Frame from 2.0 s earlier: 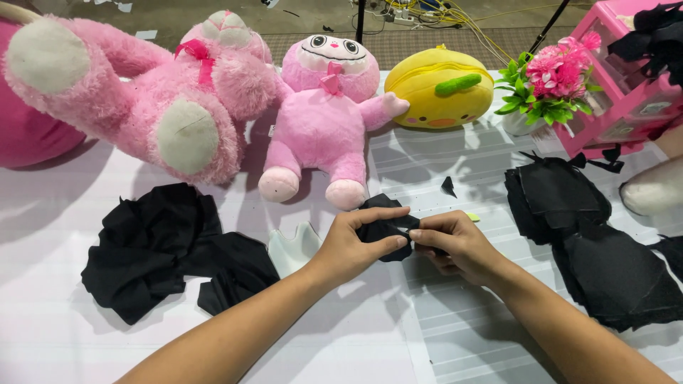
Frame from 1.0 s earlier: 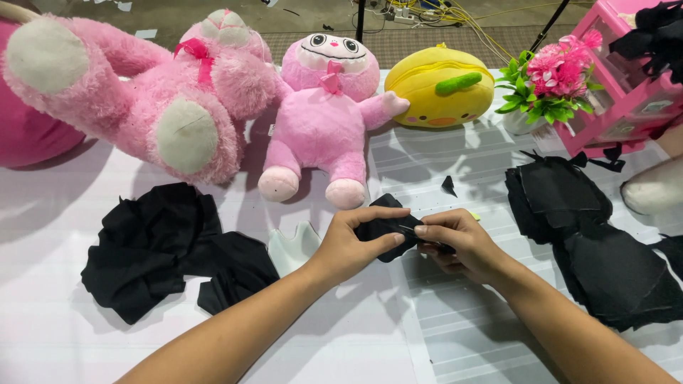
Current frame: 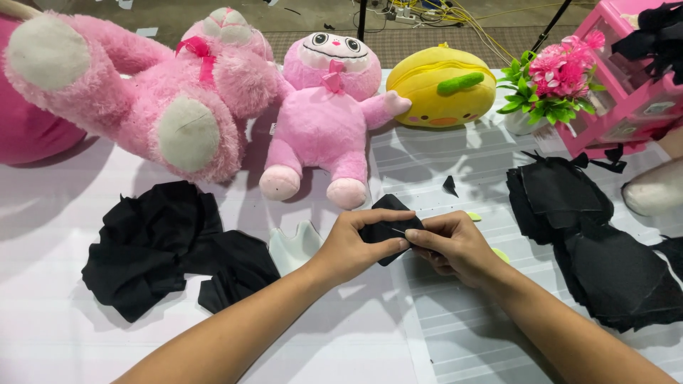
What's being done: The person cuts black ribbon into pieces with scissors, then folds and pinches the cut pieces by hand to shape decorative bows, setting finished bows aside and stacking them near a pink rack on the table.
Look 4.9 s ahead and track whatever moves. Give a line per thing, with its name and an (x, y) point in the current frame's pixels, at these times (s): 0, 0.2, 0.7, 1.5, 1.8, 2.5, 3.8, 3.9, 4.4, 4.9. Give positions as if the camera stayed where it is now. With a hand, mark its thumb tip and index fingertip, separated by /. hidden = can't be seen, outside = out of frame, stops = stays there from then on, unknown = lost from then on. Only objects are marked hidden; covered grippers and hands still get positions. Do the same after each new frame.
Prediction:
black thread snips: (417, 240) (417, 239) (428, 232) (447, 221) (449, 219) (448, 218) (433, 230) (435, 232) (425, 235) (421, 236)
left hand: (406, 245)/(411, 211) (406, 245)/(412, 211) (397, 228)/(404, 203) (394, 219)/(409, 206) (391, 223)/(408, 209) (397, 226)/(407, 211) (395, 233)/(400, 205) (396, 232)/(402, 206) (402, 240)/(414, 212) (403, 242)/(414, 213)
right hand: (410, 233)/(419, 254) (409, 232)/(419, 255) (422, 231)/(426, 240) (423, 215)/(422, 219) (427, 211)/(425, 216) (425, 212)/(424, 217) (431, 223)/(417, 234) (430, 222)/(416, 236) (421, 230)/(414, 246) (418, 232)/(414, 247)

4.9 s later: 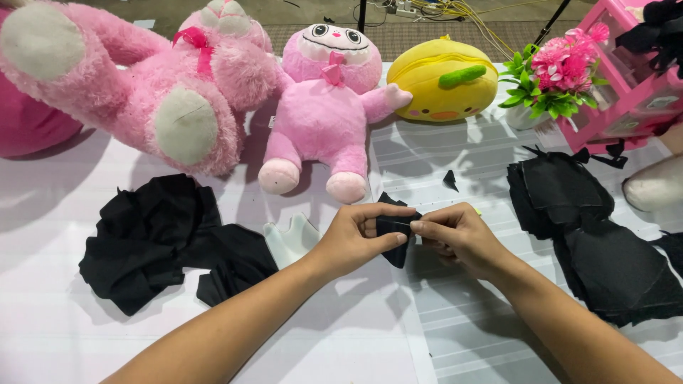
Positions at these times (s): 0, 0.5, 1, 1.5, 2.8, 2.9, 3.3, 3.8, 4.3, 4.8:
left hand: (404, 237)/(415, 208) (404, 239)/(416, 209) (405, 242)/(417, 209) (397, 228)/(402, 210) (398, 223)/(409, 206) (399, 223)/(406, 205) (392, 218)/(397, 206) (397, 223)/(405, 205) (398, 228)/(405, 208) (398, 233)/(406, 210)

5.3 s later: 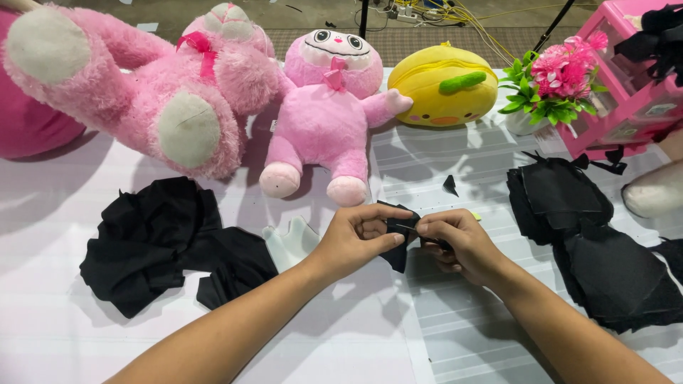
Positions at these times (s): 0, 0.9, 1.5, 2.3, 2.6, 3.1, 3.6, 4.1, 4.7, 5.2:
black fabric piece: (398, 231) (398, 232) (398, 233) (400, 233) (395, 235) (404, 228) (406, 226) (399, 213) (411, 221) (413, 225)
black thread snips: (429, 236) (425, 236) (421, 237) (432, 234) (436, 232) (433, 235) (488, 190) (447, 220) (447, 217) (444, 213)
black fabric offcut: hidden hidden hidden hidden hidden hidden (454, 187) (439, 203) stops
left hand: (399, 238)/(407, 215) (398, 243)/(408, 216) (398, 244)/(407, 215) (391, 228)/(402, 209) (387, 222)/(403, 212) (390, 221)/(404, 208) (399, 229)/(406, 217) (397, 222)/(402, 212) (397, 224)/(408, 217) (408, 259)/(418, 215)
right hand: (421, 227)/(412, 240) (419, 230)/(410, 240) (415, 232)/(412, 245) (435, 220)/(431, 231) (412, 241)/(430, 240) (415, 235)/(416, 237) (473, 194)/(458, 193) (432, 221)/(422, 213) (428, 210)/(418, 209) (431, 207)/(418, 205)

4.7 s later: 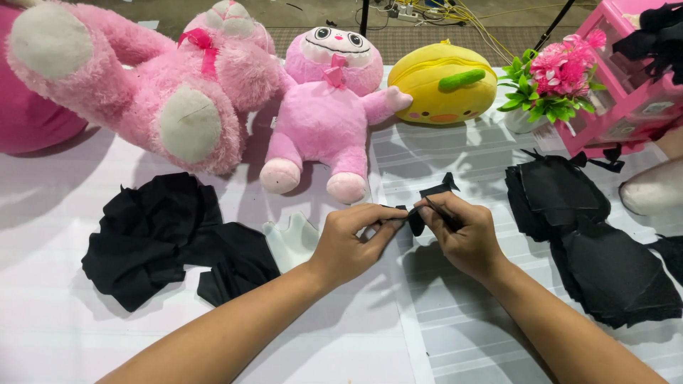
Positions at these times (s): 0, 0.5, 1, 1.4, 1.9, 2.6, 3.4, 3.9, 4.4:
black fabric piece: (410, 219) (412, 222) (395, 226) (399, 233) (397, 238) (403, 238) (383, 265) (384, 259) (387, 241)
black thread snips: (445, 214) (442, 209) (434, 221) (428, 228) (448, 249) (467, 298) stops
left hand: (396, 221)/(407, 214) (406, 255)/(417, 212) (346, 322)/(344, 310) (261, 339)/(264, 321) (287, 304)/(284, 289) (380, 227)/(373, 225) (393, 243)/(385, 251) (390, 238)/(385, 237) (386, 229)/(382, 223)
right hand: (426, 207)/(417, 207) (430, 205)/(417, 203) (424, 226)/(414, 218) (432, 243)/(427, 234) (460, 276)/(438, 250) (501, 319)/(484, 284) (464, 207)/(433, 175) (397, 245)/(393, 208) (410, 232)/(402, 224)

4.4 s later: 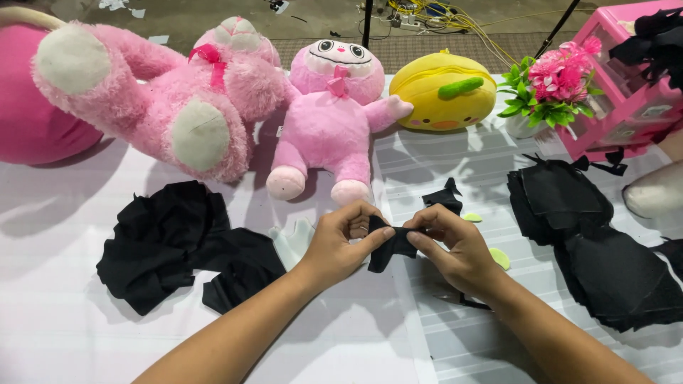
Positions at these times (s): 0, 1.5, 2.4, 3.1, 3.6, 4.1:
black fabric piece: (391, 244) (395, 243) (644, 256) (580, 215) hidden hidden
left hand: (389, 232)/(386, 227) (395, 225)/(404, 218) (617, 273)/(621, 275) (598, 232)/(578, 211) (477, 298)/(477, 301) (426, 249)/(424, 250)
right hand: (413, 235)/(405, 228) (419, 227)/(419, 198) (664, 281)/(665, 270) (651, 231)/(669, 204) (586, 296)/(602, 244) (601, 295)/(602, 253)

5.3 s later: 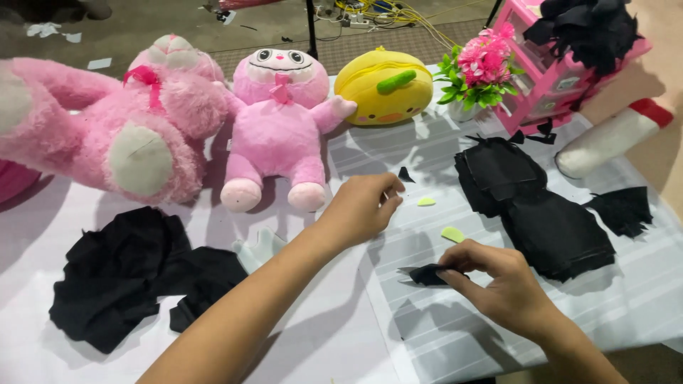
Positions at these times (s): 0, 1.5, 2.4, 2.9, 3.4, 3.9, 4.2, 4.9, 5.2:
bunch of black fabric trimmings: (540, 133) (544, 134) (530, 137) (515, 154) (548, 160) (582, 181) (580, 178) (618, 192) (623, 196)
left hand: (396, 200)/(399, 198) (413, 237)/(414, 237) (449, 221)/(456, 215) (463, 190)/(465, 187) (484, 133)/(486, 127) (487, 133)/(491, 131) (488, 131)/(497, 127) (495, 124)/(494, 134) (473, 135)/(471, 144)
right hand: (442, 276)/(444, 269) (544, 158)/(527, 150) (538, 160)/(531, 151) (534, 156)/(521, 152) (561, 159)/(552, 154) (596, 181)/(592, 167) (599, 177)/(597, 162) (651, 204)/(657, 190) (662, 216)/(664, 203)

